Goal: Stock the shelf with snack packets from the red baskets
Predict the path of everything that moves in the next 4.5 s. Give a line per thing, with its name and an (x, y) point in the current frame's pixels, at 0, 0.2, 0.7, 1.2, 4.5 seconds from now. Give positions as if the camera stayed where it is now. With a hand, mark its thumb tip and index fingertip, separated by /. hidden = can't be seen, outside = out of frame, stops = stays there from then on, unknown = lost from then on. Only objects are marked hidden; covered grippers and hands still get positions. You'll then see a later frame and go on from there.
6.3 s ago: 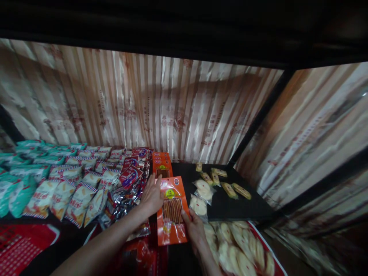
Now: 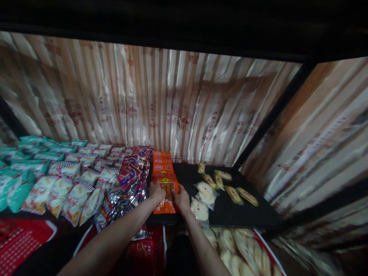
right hand: (175, 189)/(176, 183) (174, 188)/(177, 182) (171, 190)/(173, 184) (170, 197)/(170, 189) outside

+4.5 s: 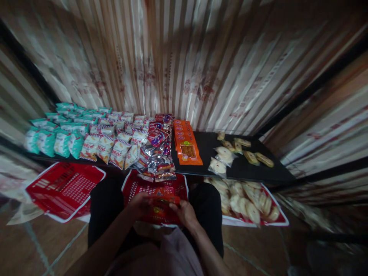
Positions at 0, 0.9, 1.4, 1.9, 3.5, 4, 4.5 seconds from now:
orange snack stick packet: (163, 203) (196, 178) (192, 159) (189, 158) stops
right hand: (170, 205)/(170, 207) (205, 171)/(201, 175) (200, 154)/(197, 156) (197, 152)/(199, 148) unknown

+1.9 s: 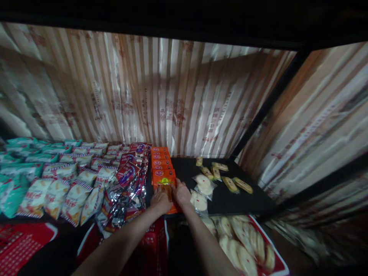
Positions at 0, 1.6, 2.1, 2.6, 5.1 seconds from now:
orange snack stick packet: hidden outside outside outside (170, 205)
left hand: (171, 202)/(167, 194) (120, 242)/(123, 242) unknown

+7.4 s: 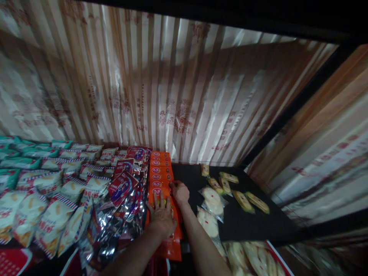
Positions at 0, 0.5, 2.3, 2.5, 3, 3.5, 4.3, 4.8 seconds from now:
orange snack stick packet: (163, 222) (160, 221) (161, 207) (162, 209) stops
left hand: (175, 218)/(168, 197) (172, 220)/(166, 196) (170, 204)/(163, 186) (170, 204)/(163, 187) (167, 187)/(165, 175) (165, 168)/(163, 163) (164, 170)/(160, 171) unknown

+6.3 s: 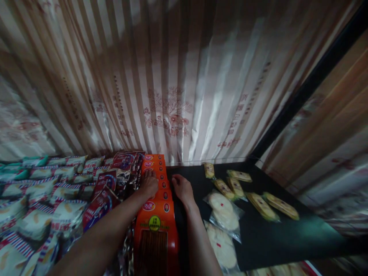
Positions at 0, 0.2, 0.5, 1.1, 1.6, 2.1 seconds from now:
right hand: (174, 179)/(171, 176) (172, 182)/(170, 184) (170, 183)/(169, 183) (169, 179)/(167, 179) (171, 188)/(170, 191) (170, 191)/(169, 192)

